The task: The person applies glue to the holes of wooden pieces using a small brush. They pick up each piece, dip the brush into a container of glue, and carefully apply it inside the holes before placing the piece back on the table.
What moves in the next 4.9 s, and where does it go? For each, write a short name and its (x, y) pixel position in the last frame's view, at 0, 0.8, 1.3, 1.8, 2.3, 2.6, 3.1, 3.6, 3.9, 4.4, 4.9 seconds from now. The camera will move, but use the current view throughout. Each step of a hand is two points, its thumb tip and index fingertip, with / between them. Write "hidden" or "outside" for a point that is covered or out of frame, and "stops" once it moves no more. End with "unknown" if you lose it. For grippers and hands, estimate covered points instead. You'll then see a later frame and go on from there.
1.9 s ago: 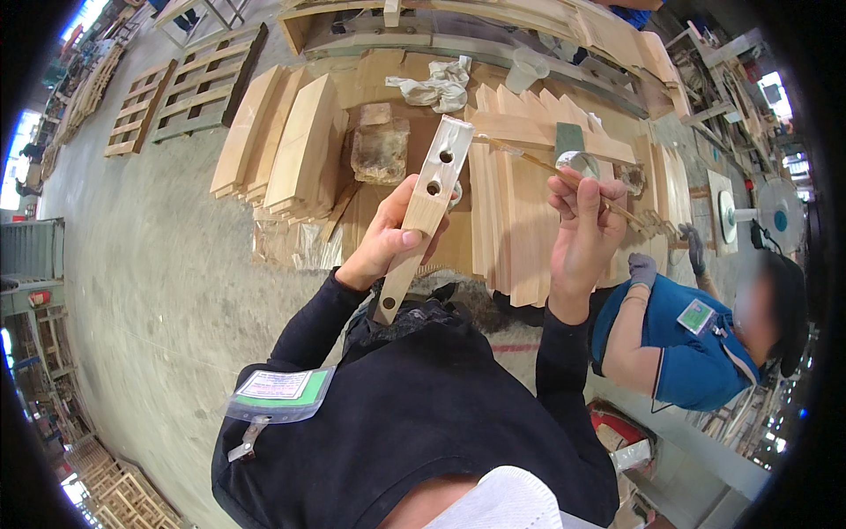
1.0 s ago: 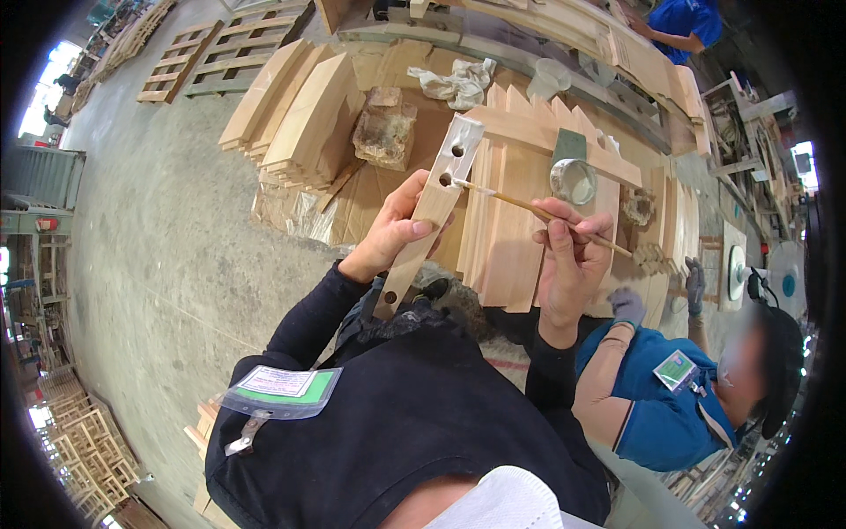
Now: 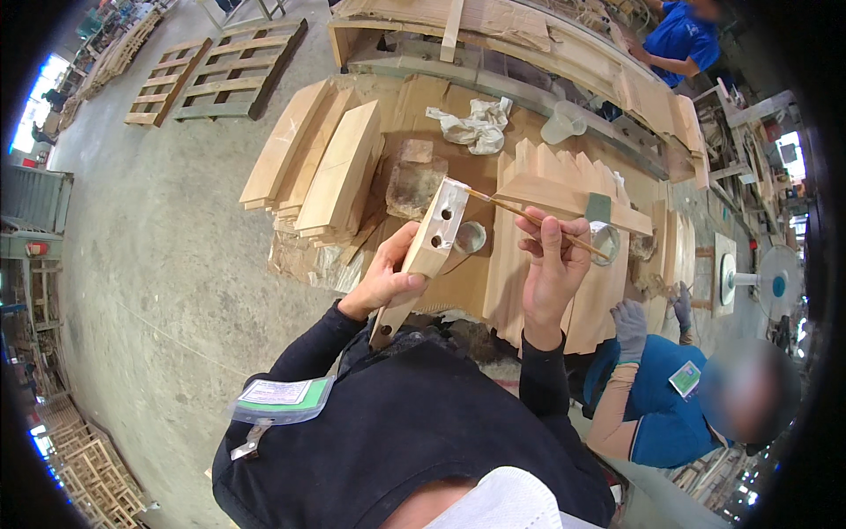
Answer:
thin glue brush: (539, 222) (565, 228) (573, 280) (567, 288) (575, 303) (568, 287) (544, 275) (543, 272) (546, 275) (662, 209) (531, 269)
wooden piece with drilled holes: (423, 258) (389, 42) outside outside stops
left hand: (419, 279)/(437, 233) (400, 48)/(413, 63) outside (465, 13)/outside (355, 77)/(366, 41) (324, 180)/(317, 137) (334, 174)/(318, 144) (334, 172)/(318, 143) (332, 171)/(318, 145) stops
right hand: (553, 222)/(558, 223) (576, 236)/(576, 234) (585, 290)/(582, 293) (580, 301)/(575, 301) (579, 281)/(573, 268) (538, 283)/(549, 265) (514, 286)/(523, 263) (511, 284)/(521, 264) (511, 282)/(518, 264) (575, 211)/(595, 181) (503, 281)/(507, 273)

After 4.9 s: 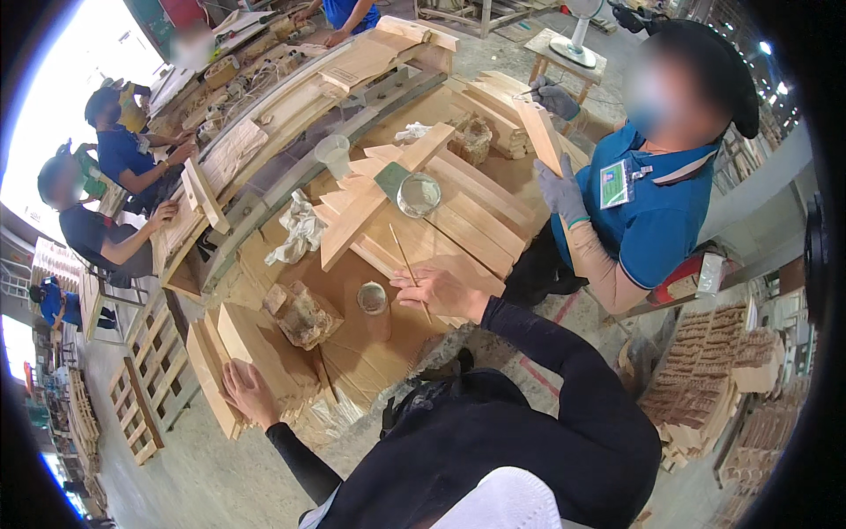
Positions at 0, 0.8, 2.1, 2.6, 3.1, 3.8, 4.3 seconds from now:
thin glue brush: (410, 271) (417, 261) (417, 256) (420, 255) (420, 257) (516, 192) (496, 195)
left hand: (250, 368)/(230, 362) (252, 368)/(232, 362) (253, 365)/(232, 360) (254, 363)/(233, 360) (316, 310)/(302, 298) (402, 308)/(397, 309) (374, 303)/(371, 303)
right hand: (404, 301)/(401, 294) (404, 291)/(402, 281) (405, 288)/(401, 278) (408, 286)/(403, 276) (409, 290)/(405, 282) (502, 223)/(500, 208) (478, 221)/(480, 198)

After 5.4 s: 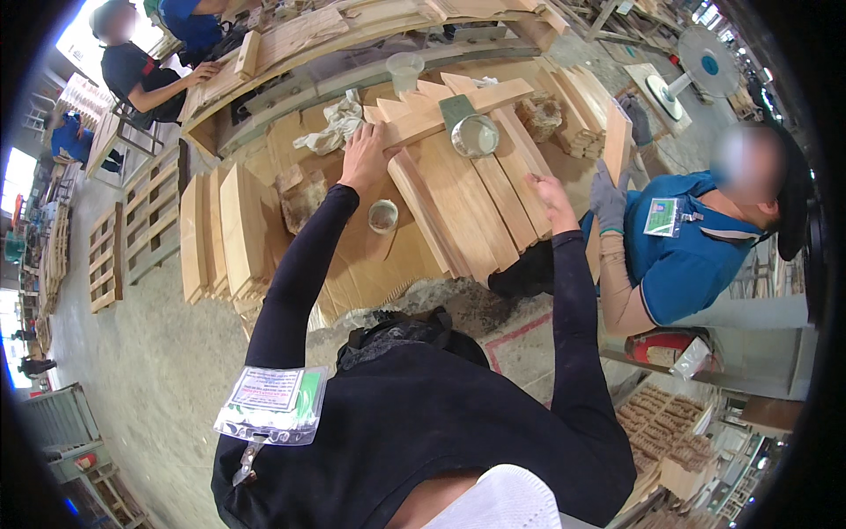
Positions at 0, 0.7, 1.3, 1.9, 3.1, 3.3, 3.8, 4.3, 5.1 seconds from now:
thin glue brush: hidden hidden hidden (578, 171) (553, 197) (538, 203) (491, 183) (502, 187) (457, 206)
wooden piece with drilled holes: (527, 156) (532, 158) (527, 166) (525, 151) (465, 134) (437, 135) (302, 171) (278, 189) (304, 246)
glue tin with green tab: (475, 135) (476, 136) (460, 142) (457, 143) (444, 147) (445, 144) (449, 137) stops
left hand: (400, 146)/(382, 122) (398, 147)/(384, 119) (435, 107)/(433, 106) (433, 108)/(433, 104) (411, 152)/(405, 125) (398, 139)/(391, 108) (302, 149)/(315, 140) (290, 212)/(299, 194) (321, 276)/(316, 252)
right hand: (525, 174)/(524, 177) (546, 180)/(556, 179) (533, 185)/(544, 186) (538, 163)/(547, 166) (513, 193)/(518, 183) (490, 206)/(505, 189) (438, 215)/(445, 185) (517, 186)/(501, 170) (476, 206)/(463, 201)

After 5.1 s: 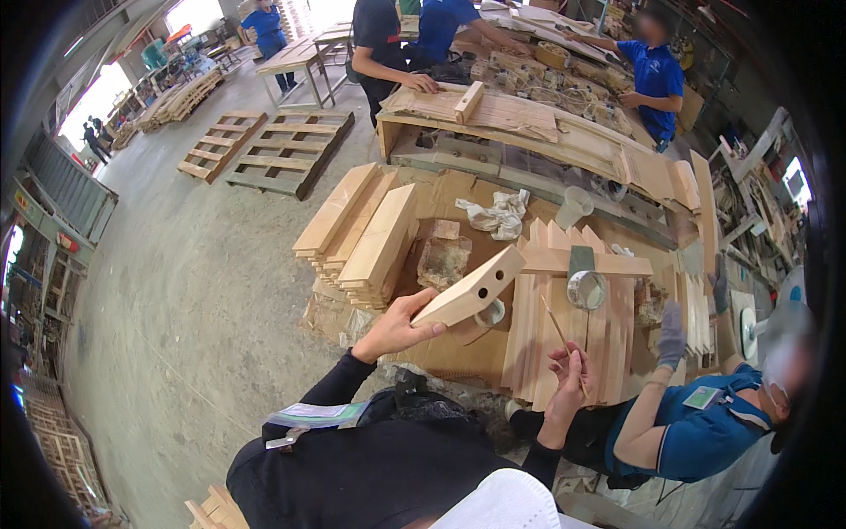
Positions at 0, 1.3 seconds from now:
thin glue brush: (564, 344) (542, 345)
wooden piece with drilled holes: (456, 299) (473, 309)
right hand: (578, 352)/(570, 343) (557, 349)/(546, 347)

